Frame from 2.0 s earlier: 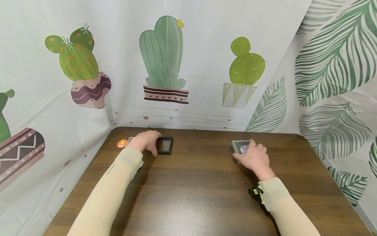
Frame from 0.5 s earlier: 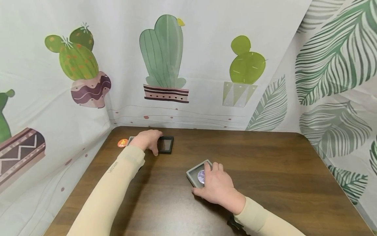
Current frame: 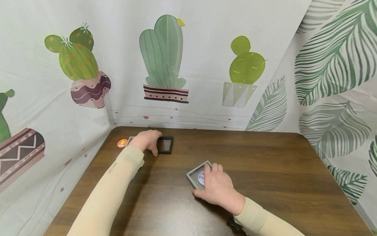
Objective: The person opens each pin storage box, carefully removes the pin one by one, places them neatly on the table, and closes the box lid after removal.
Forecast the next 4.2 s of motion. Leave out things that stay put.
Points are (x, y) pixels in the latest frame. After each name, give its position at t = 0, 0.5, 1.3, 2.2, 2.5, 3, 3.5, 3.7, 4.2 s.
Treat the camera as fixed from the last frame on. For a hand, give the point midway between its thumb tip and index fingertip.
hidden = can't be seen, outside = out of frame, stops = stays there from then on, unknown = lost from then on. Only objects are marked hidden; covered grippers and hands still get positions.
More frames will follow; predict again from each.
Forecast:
left hand: (156, 144) (156, 144) (159, 139) (180, 171) (184, 175) (186, 177) (183, 171) (182, 170) (181, 168)

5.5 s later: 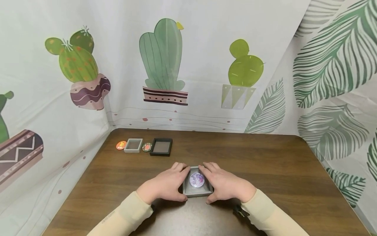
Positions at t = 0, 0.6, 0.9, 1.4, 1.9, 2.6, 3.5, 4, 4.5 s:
right hand: (198, 183) (200, 179) (200, 180) (199, 181) (200, 181) (200, 180) (199, 175) (199, 172) (201, 165)

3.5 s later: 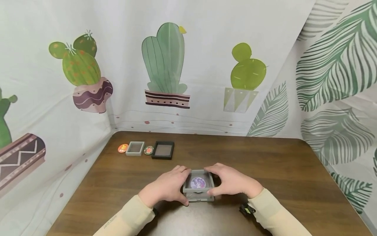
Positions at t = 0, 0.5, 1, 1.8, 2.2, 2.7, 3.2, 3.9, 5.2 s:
left hand: (186, 186) (185, 180) (185, 177) (183, 177) (184, 178) (185, 178) (185, 177) (185, 177) (184, 168)
right hand: (202, 179) (201, 175) (203, 169) (205, 164) (205, 163) (205, 162) (204, 159) (202, 175) (203, 175)

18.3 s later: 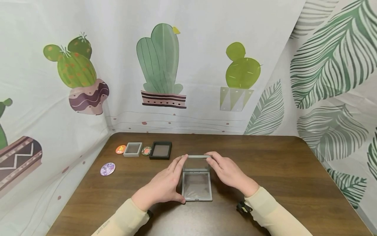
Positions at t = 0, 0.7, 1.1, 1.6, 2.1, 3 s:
right hand: (202, 157) (203, 162) (202, 167) (202, 174) (202, 178) (201, 184)

